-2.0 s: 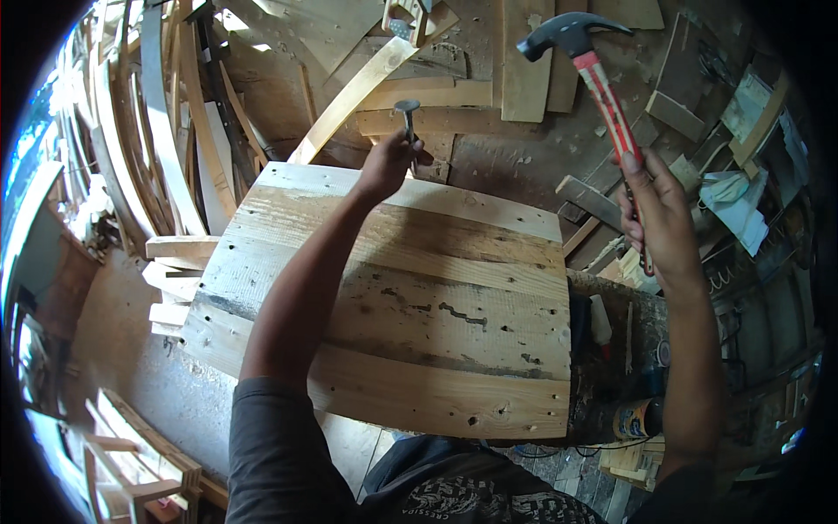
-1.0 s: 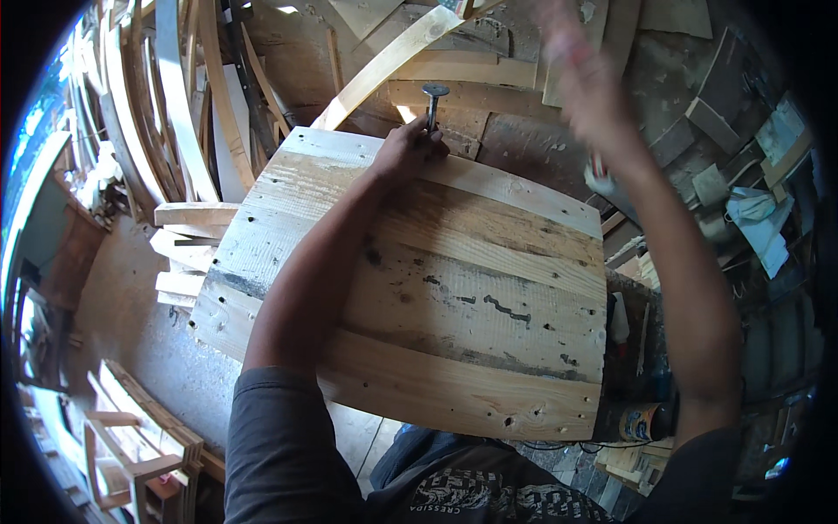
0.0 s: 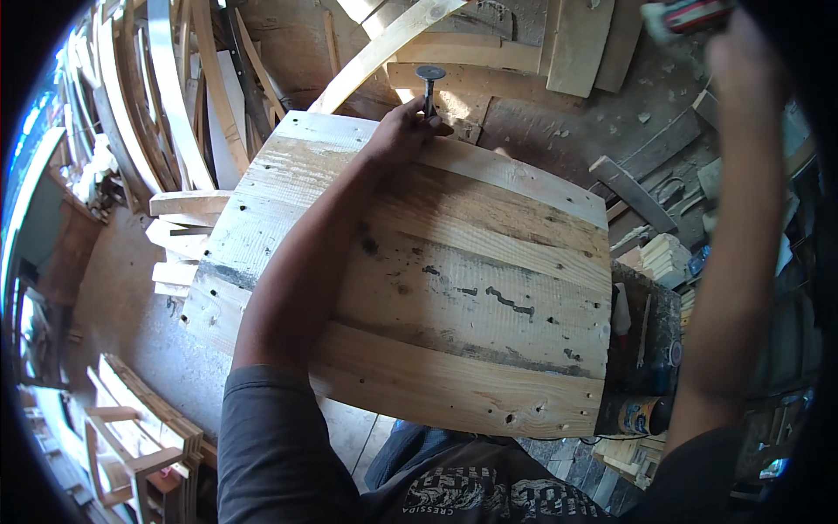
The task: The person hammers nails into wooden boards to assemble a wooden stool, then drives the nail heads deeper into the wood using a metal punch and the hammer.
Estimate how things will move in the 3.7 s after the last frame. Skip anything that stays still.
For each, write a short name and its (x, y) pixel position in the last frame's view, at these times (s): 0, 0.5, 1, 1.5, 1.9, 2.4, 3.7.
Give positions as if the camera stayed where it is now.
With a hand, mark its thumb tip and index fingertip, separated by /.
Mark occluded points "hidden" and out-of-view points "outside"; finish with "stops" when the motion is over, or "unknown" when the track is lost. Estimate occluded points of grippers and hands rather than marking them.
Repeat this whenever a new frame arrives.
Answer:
red-handled claw hammer: (677, 36) (700, 4) (634, 126) (687, 217) (686, 204) (725, 163) (666, 366)
flat-headed metal punch: (428, 100) (432, 101) (425, 103) (535, 117) (547, 139) (549, 140) (458, 370)
left hand: (440, 117)/(439, 121) (436, 123)/(436, 122) (434, 115)/(439, 112) (563, 114)/(556, 113) (575, 142)/(560, 146) (568, 154)/(558, 151) (519, 333)/(487, 375)

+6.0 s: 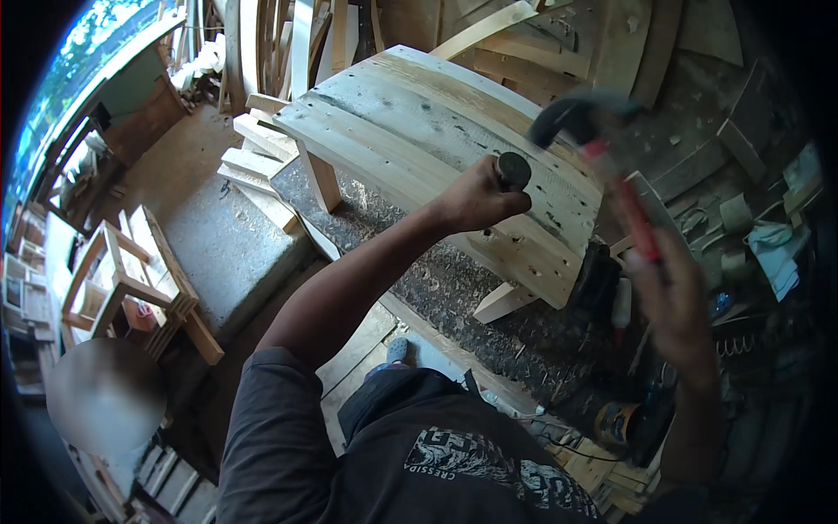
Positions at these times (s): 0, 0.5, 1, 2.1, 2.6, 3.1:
red-handled claw hammer: (626, 199) (620, 229) (642, 342) (582, 16) (630, 59) hidden
flat-headed metal punch: (504, 187) (513, 191) (383, 85) (396, 112) (406, 113) (407, 114)
left hand: (523, 207)/(505, 201) (526, 209)/(515, 204) (416, 64)/(425, 71) (430, 97)/(412, 117) (438, 103)/(427, 126) (449, 104)/(433, 127)
right hand: (655, 254)/(653, 235) (624, 277)/(627, 275) (627, 374)/(615, 368) (620, 16)/(592, 35) (635, 18)/(620, 18) unknown

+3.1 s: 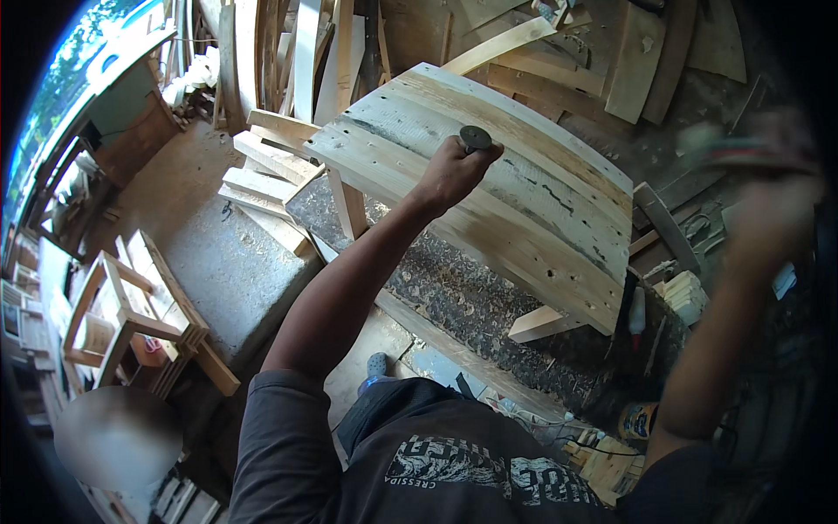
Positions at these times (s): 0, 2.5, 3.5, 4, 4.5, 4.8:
red-handled claw hammer: hidden (433, 102) (410, 76) (387, 42) outside (391, 5)
flat-headed metal punch: (469, 155) (391, 120) (335, 97) (346, 93) (353, 86) (342, 92)
left hand: (511, 147)/(495, 169) (421, 116)/(407, 131) (363, 79)/(352, 97) (376, 81)/(360, 95) (380, 75)/(371, 89) (369, 79)/(359, 92)

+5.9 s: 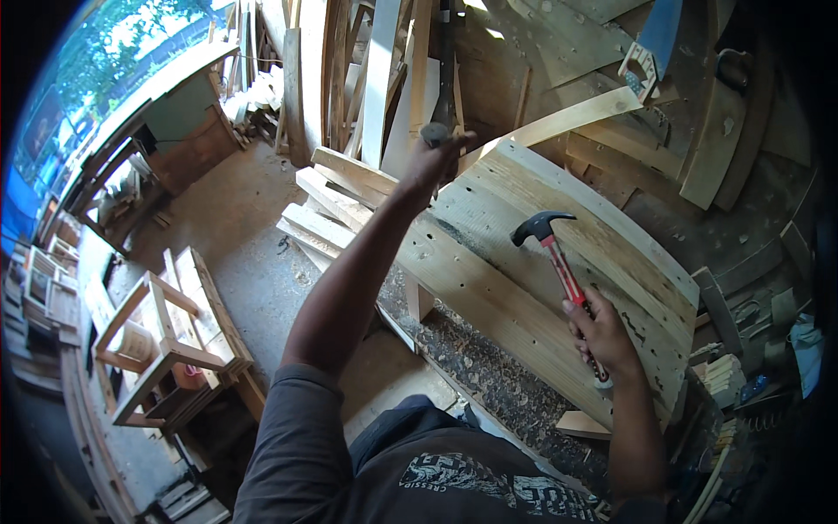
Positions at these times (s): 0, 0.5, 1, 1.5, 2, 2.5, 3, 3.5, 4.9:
red-handled claw hammer: (566, 275) (592, 161) (519, 139) (521, 150) (525, 154) (601, 115) (604, 72) (537, 121) (711, 71)
flat-headed metal punch: (436, 155) (450, 161) (458, 161) (463, 165) (462, 163) (469, 123) (498, 140) (497, 139) (510, 141)
left hand: (469, 133)/(452, 151) (474, 145)/(455, 164) (487, 148)/(469, 165) (490, 155)/(481, 169) (489, 154)/(473, 171) (502, 108)/(487, 130) (523, 134)/(517, 142) (520, 134)/(512, 143) (525, 134)/(520, 144)
right hand: (571, 299)/(571, 303) (601, 199)/(593, 207) (540, 165)/(546, 164) (546, 174)/(555, 179) (539, 175)/(552, 185) (601, 143)/(598, 159) (614, 97)/(603, 114) (567, 130)/(569, 136) (716, 48)/(690, 46)

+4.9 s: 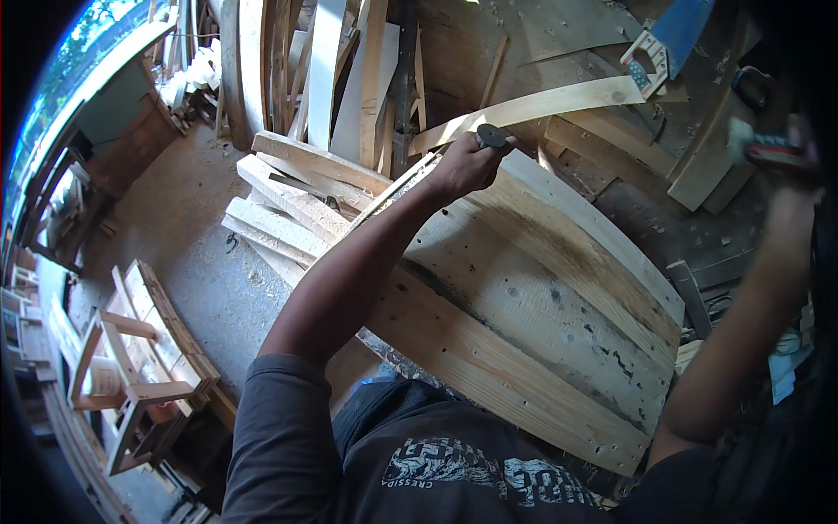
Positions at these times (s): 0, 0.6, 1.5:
red-handled claw hammer: (783, 153) (648, 184) (613, 131)
flat-headed metal punch: (483, 149) (467, 146) (499, 113)
left hand: (503, 142)/(495, 154) (502, 121)/(486, 141) (527, 101)/(511, 114)

